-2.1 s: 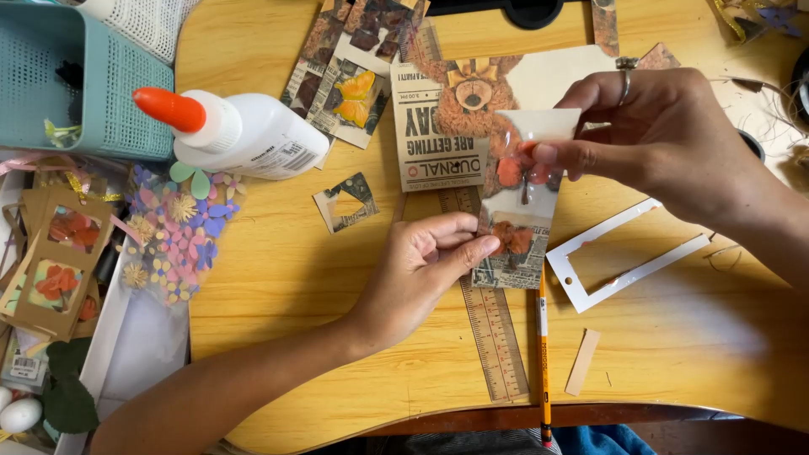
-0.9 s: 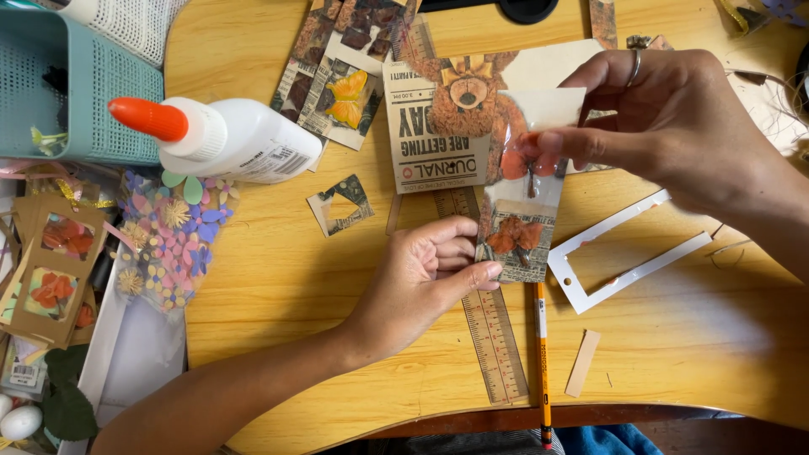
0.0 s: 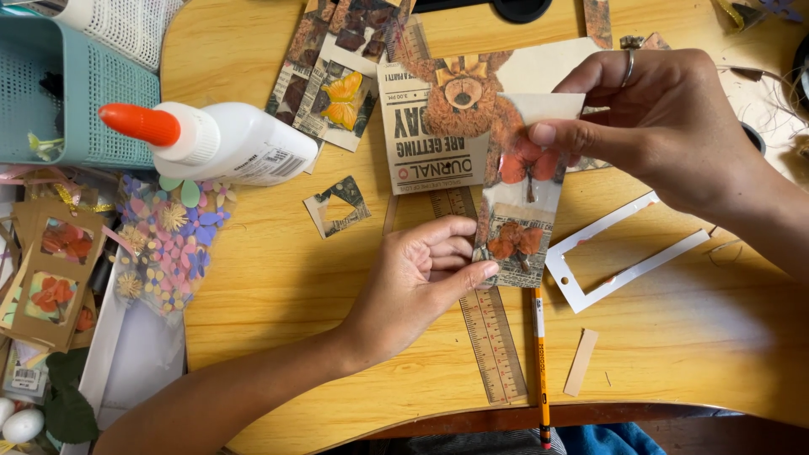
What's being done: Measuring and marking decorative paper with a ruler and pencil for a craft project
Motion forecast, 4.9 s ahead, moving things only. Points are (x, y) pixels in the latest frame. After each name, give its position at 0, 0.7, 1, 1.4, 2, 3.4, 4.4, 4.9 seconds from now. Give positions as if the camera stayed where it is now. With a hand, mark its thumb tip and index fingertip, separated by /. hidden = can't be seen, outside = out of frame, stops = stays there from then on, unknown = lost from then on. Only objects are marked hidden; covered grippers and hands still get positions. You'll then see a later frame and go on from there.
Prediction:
decorative paper strip with orange pressed flowers: (525, 191) (522, 194) (520, 191) (522, 188) (514, 212) (480, 266) (451, 281) (461, 283)
left hand: (497, 272)/(487, 242) (495, 271)/(489, 243) (495, 268)/(487, 238) (492, 266)/(491, 234) (497, 260)/(499, 257) (472, 246)/(464, 267) (453, 309)/(431, 263) (465, 340)/(432, 246)
right hand: (536, 141)/(549, 135) (530, 134)/(550, 135) (530, 130)/(554, 127) (527, 126)/(550, 124) (525, 158)/(539, 137) (581, 349)/(559, 295) (542, 389)/(514, 347) (516, 389)/(473, 316)

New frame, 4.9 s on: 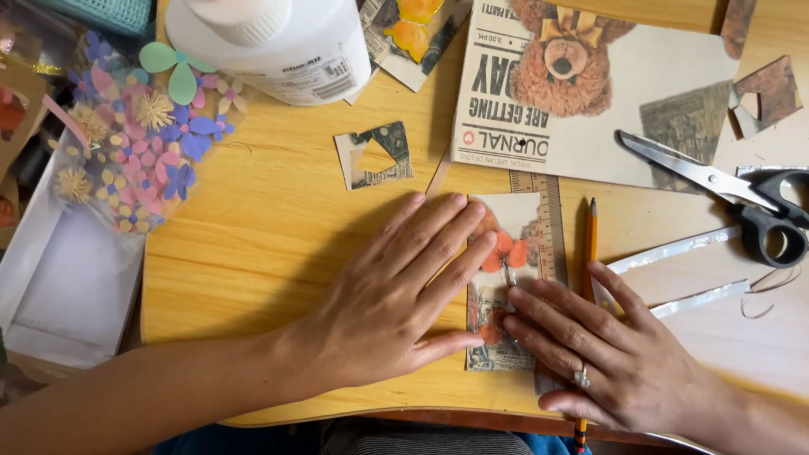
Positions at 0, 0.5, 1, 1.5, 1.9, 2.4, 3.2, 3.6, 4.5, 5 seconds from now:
right hand: (536, 407)/(511, 322) (535, 400)/(505, 320) (537, 397)/(511, 319) (538, 398)/(510, 322) (539, 399)/(513, 328) (545, 403)/(520, 336) (544, 403)/(519, 336) (545, 397)/(520, 333) (544, 389)/(519, 327) (562, 416)/(538, 353)

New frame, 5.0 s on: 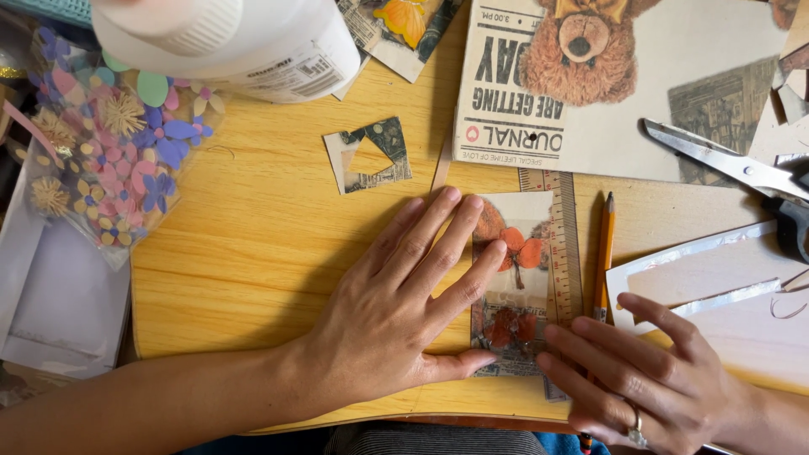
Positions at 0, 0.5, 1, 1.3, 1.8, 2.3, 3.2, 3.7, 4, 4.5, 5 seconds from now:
right hand: (572, 432)/(547, 365) (562, 416)/(530, 346) (562, 412)/(529, 344) (561, 411)/(528, 345) (560, 408)/(529, 346) (560, 407)/(530, 342) (581, 404)/(541, 346) (585, 400)/(540, 349) (585, 398)/(537, 347) (576, 409)/(536, 347) (581, 404)/(534, 347)

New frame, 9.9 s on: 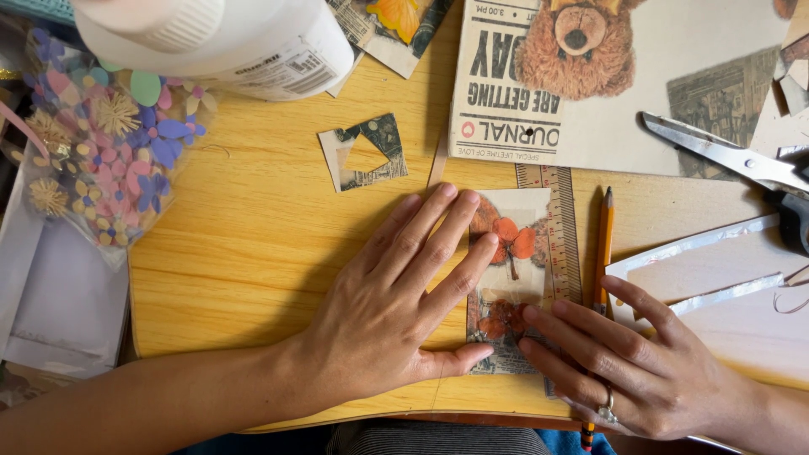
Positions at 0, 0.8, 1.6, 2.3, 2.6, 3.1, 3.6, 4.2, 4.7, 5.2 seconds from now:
orange pencil: (598, 315) (598, 315) (610, 335) (640, 333) (640, 333) (638, 330) (715, 380) (679, 427) outside outside
left hand: (500, 345)/(493, 238) (500, 343)/(495, 238) (504, 357)/(503, 243) (502, 360)/(506, 247) (503, 364)/(506, 243) (491, 334)/(501, 240) (475, 331)/(500, 259) outside/(494, 414) outside/(464, 409) outside/(450, 414)
right hand: (577, 392)/(526, 344) (575, 393)/(535, 349) (663, 344)/(605, 317) (661, 334)/(614, 312) (656, 336)/(613, 311) (628, 321)/(627, 314) (685, 387)/(719, 407) (610, 401)/(606, 393) outside/(574, 451) outside

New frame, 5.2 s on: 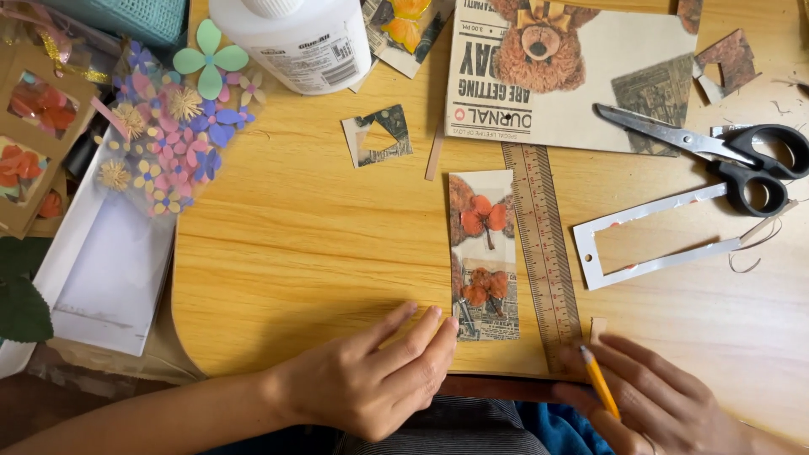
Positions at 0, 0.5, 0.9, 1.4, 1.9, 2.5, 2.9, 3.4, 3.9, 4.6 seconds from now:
orange pencil: (619, 423) (620, 402) (635, 396) (747, 338) (742, 253) outside outside (720, 381) (785, 408) (632, 329)
clear plastic ruler: (528, 169) (528, 172) (538, 171) (562, 171) (549, 168) (534, 171) (577, 245) (607, 328) (678, 343) (438, 278)
white cardboard bookmark frame: (657, 236) (657, 236) (657, 236) (657, 236) (659, 234) (708, 227) (728, 233) (714, 225) stops
left hand: (453, 384)/(455, 337) (450, 379)/(460, 336) (451, 378)/(456, 339) (587, 318)/(612, 305) (677, 284)/(650, 299) (603, 327)/(638, 330) (687, 436)/(679, 441) unknown
right hand: (556, 404)/(572, 387) (560, 398)/(603, 391) (615, 404)/(596, 380) (685, 298)/(706, 289) (712, 244)/(697, 224) (743, 237)/(776, 227) (773, 261)/(798, 246) (636, 376)/(673, 361) (697, 431)/(766, 427) (568, 309)/(579, 301)

